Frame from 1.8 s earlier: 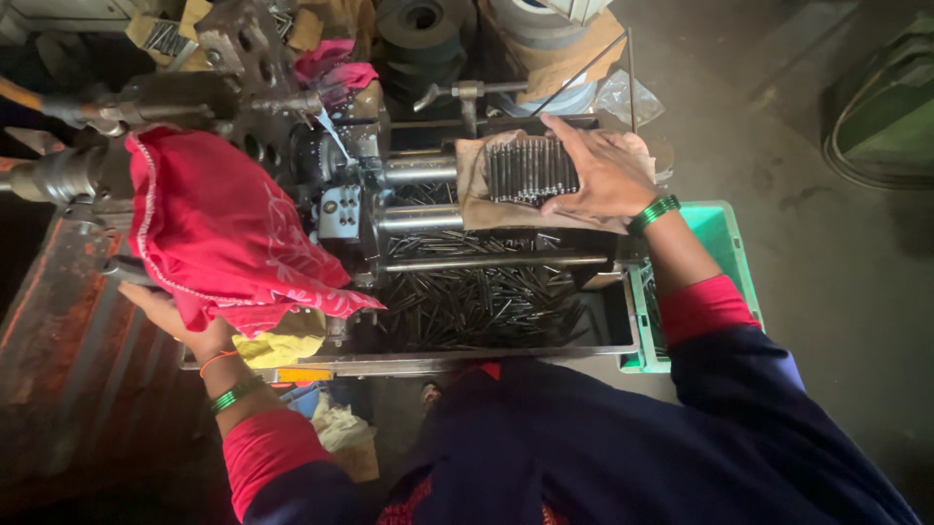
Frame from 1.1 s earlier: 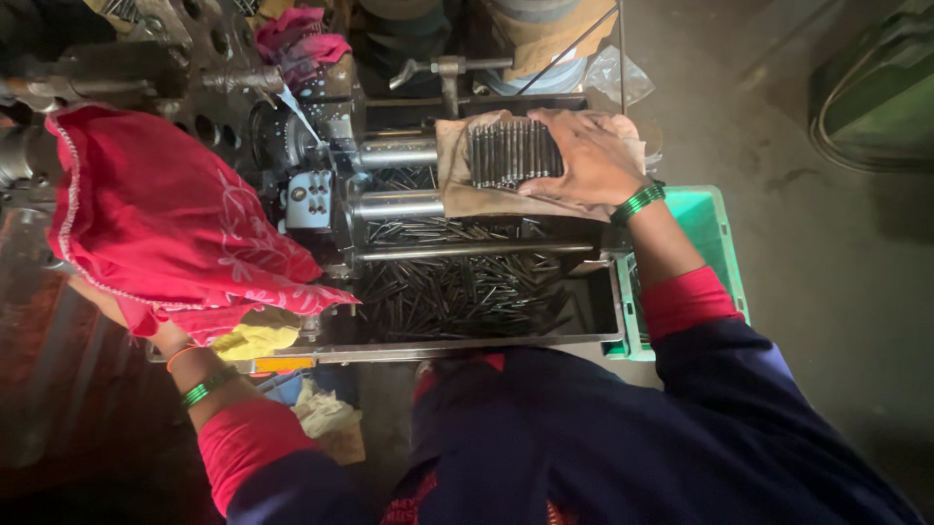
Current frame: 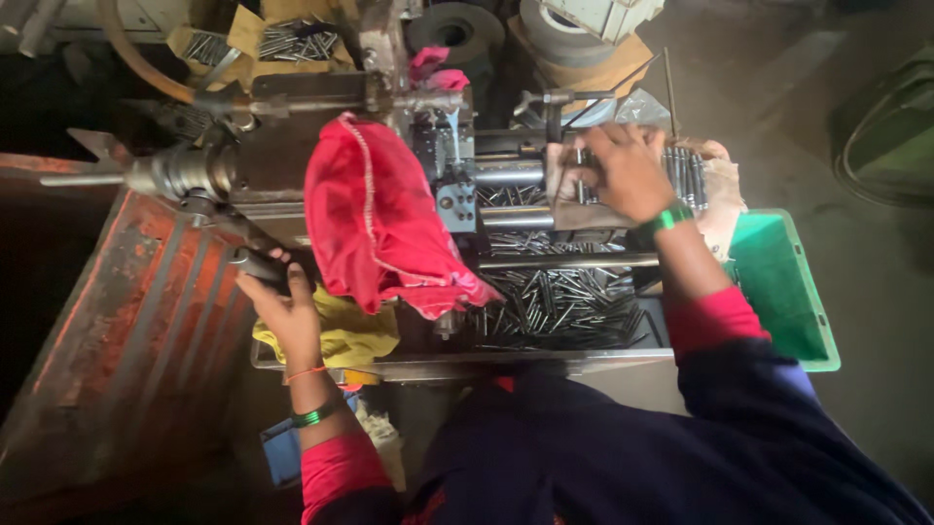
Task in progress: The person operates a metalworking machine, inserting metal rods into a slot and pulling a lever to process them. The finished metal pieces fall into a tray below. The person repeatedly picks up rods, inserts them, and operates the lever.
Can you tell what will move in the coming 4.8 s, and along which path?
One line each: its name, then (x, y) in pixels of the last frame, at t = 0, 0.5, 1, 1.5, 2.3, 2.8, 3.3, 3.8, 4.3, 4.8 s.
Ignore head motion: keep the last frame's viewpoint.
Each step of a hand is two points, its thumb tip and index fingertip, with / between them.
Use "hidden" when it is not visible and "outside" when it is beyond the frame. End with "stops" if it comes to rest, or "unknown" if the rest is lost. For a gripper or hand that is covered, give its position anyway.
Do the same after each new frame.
dark metal lever handle: (261, 265) (247, 272) (249, 270) (248, 267) (253, 256) stops
thin steel rod: (579, 163) (541, 175) (504, 172) (508, 166) (514, 154) (510, 158) (463, 151) (443, 148) (446, 146) (475, 149)
left hand: (294, 268)/(259, 254) (287, 273)/(244, 259) (285, 269)/(251, 260) (280, 266)/(243, 252) (280, 254)/(256, 245) (281, 259)/(245, 243) (279, 255)/(245, 242) stops
right hand: (574, 176)/(581, 146) (537, 156)/(534, 150) (488, 167)/(487, 166) (497, 166)/(493, 161) (502, 156)/(497, 155) (496, 159)/(495, 163) (454, 151)/(456, 157) (435, 150)/(442, 152) (437, 150)/(441, 152) (474, 152)/(477, 160)

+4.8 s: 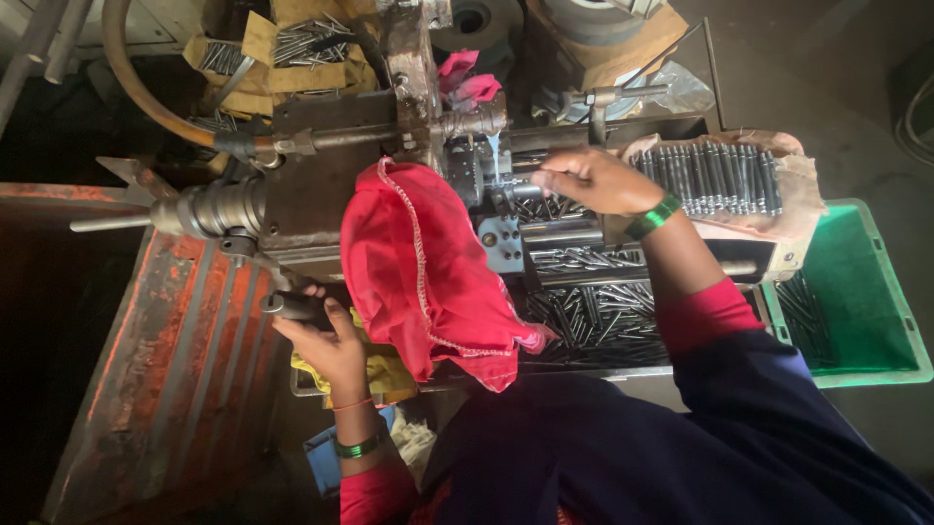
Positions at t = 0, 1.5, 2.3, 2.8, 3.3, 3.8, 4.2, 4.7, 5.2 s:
dark metal lever handle: (295, 306) (294, 309) (292, 310) (290, 318) (289, 326) stops
thin steel rod: (537, 178) (507, 182) hidden hidden hidden hidden hidden hidden hidden
left hand: (331, 302)/(287, 291) (332, 304)/(290, 292) (324, 304)/(280, 296) (324, 315)/(277, 306) (326, 325)/(276, 311) stops
right hand: (538, 183)/(538, 189) (533, 179)/(520, 175) (530, 211)/(502, 179) (532, 230)/(504, 195) (531, 241)/(504, 200) (530, 246)/(506, 205) stops

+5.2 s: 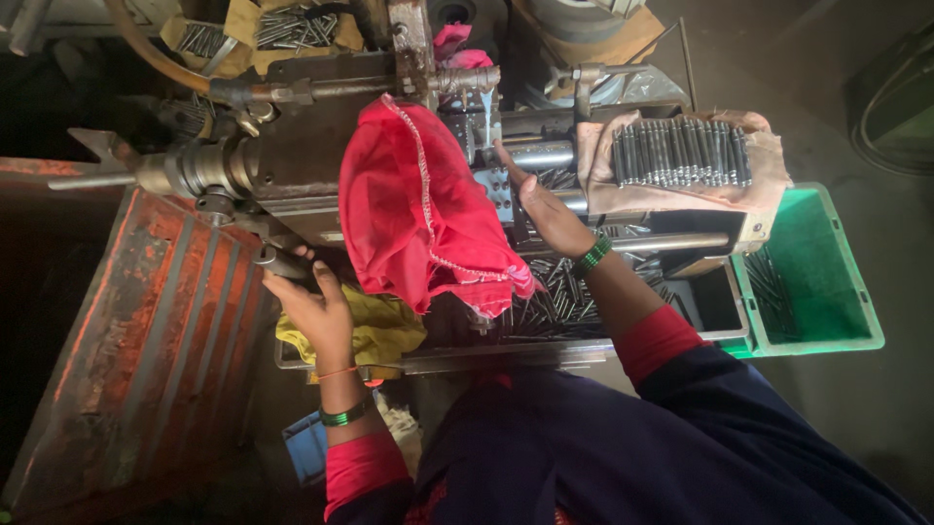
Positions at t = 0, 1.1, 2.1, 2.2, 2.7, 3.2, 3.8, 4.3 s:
dark metal lever handle: (285, 262) (277, 267) (297, 261) (300, 259) (323, 249) (348, 249) (339, 256) (298, 264)
thin steel rod: hidden (734, 157) (784, 103) (736, 114) (582, 127) (590, 161) (596, 141) (568, 139)
left hand: (319, 265)/(275, 247) (310, 267)/(271, 251) (325, 262)/(289, 245) (329, 260)/(294, 244) (353, 249)/(323, 237) (375, 246)/(350, 234) (365, 253)/(340, 241) (329, 263)/(295, 249)
right hand: (529, 179)/(502, 148) (742, 134)/(747, 133) (776, 104)/(774, 103) (733, 109)/(731, 103) (574, 124)/(566, 125) (584, 137)/(582, 143) (581, 165)/(588, 146) (543, 149)/(552, 141)

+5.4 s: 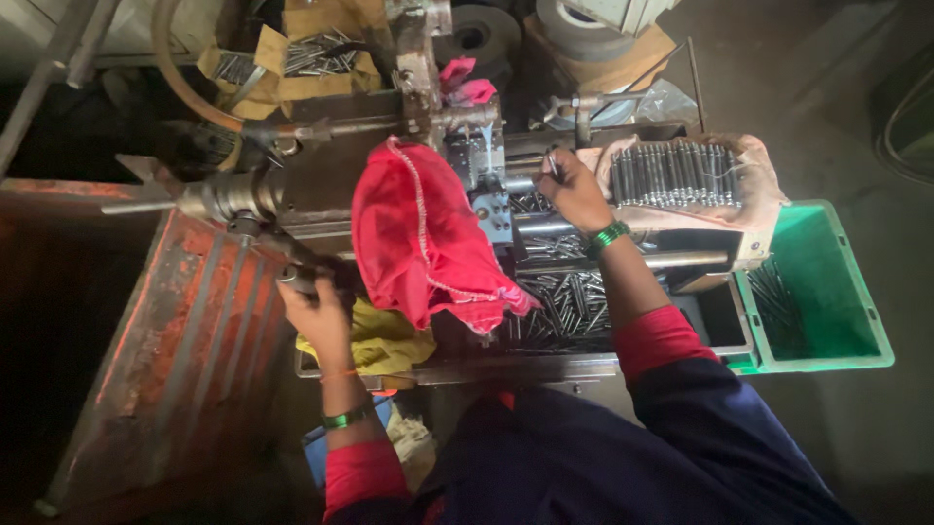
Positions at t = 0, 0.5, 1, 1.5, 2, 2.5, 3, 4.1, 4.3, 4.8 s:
dark metal lever handle: (299, 280) (307, 274) (310, 273) (319, 276) (330, 278) (334, 278) (334, 277) (338, 265) stops
thin steel rod: (555, 165) (562, 159) (565, 162) (570, 169) (573, 178) (578, 185) (582, 175) (532, 157) (531, 156) (546, 159)
left hand: (322, 271)/(307, 266) (324, 254)/(328, 260) (328, 253)/(330, 262) (337, 256)/(338, 265) (347, 257)/(351, 267) (351, 259)/(351, 267) (352, 258)/(351, 267) (354, 249)/(349, 253) stops
right hand: (532, 177)/(541, 171) (541, 174)/(553, 170) (551, 178)/(558, 171) (558, 182)/(563, 176) (559, 183)/(554, 179) (562, 189)/(554, 182) (565, 175)/(562, 174) (521, 164)/(527, 165) (520, 162)/(526, 162) (536, 160)/(548, 165)

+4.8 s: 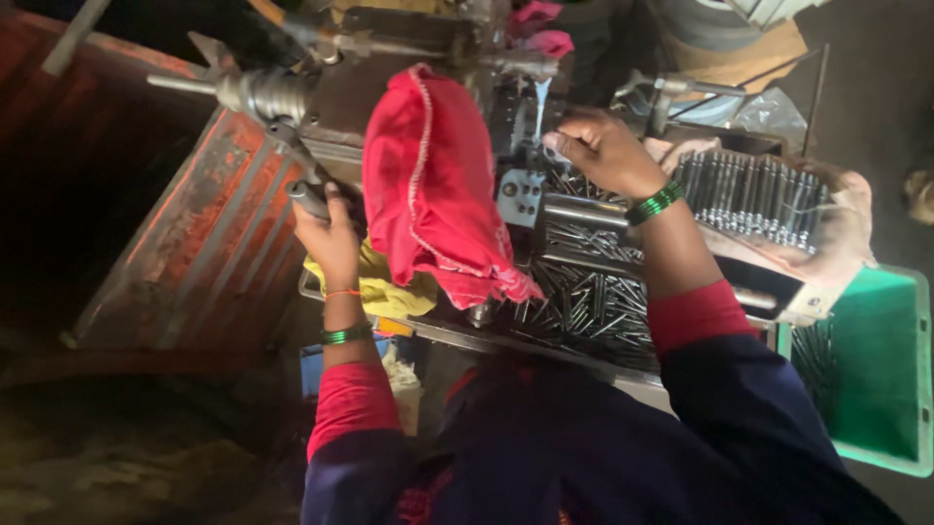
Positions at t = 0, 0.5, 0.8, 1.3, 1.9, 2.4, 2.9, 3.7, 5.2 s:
right hand: (548, 140)/(565, 149) (610, 124)/(597, 123) (585, 136)/(570, 135) (565, 151)/(550, 122) (569, 178)/(550, 140) (573, 190)/(553, 150) (572, 195)/(553, 151) unknown

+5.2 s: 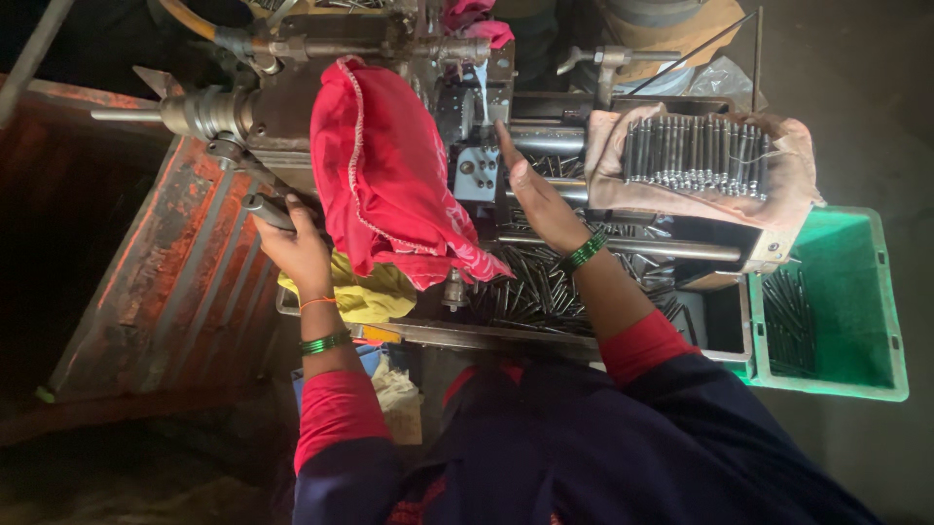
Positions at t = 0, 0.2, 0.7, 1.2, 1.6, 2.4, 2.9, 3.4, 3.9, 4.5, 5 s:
dark metal lever handle: (270, 213) (269, 213) (261, 215) (258, 219) (258, 221) (259, 220) (260, 217) (264, 214) (267, 211) (264, 207) (249, 202)
thin steel rod: hidden hidden hidden hidden hidden (760, 167) (771, 164) (606, 152) (566, 136) (558, 129) (527, 138)
left hand: (291, 197)/(284, 197) (290, 199)/(281, 198) (286, 200)/(276, 202) (282, 200)/(264, 196) (282, 200)/(264, 197) (283, 204)/(270, 202) (285, 203)/(275, 205) (285, 199)/(278, 203) (288, 195)/(280, 198) (285, 192)/(275, 191) (269, 186)/(254, 181)
right hand: (520, 163)/(502, 125) (523, 161)/(503, 126) (657, 158)/(661, 136) (775, 177)/(788, 147) (803, 171)/(809, 168) (771, 144)/(786, 136) (763, 145)/(795, 144) (585, 147)/(590, 138) (540, 135)/(542, 131) (539, 130)/(538, 123) (525, 123)/(524, 116)

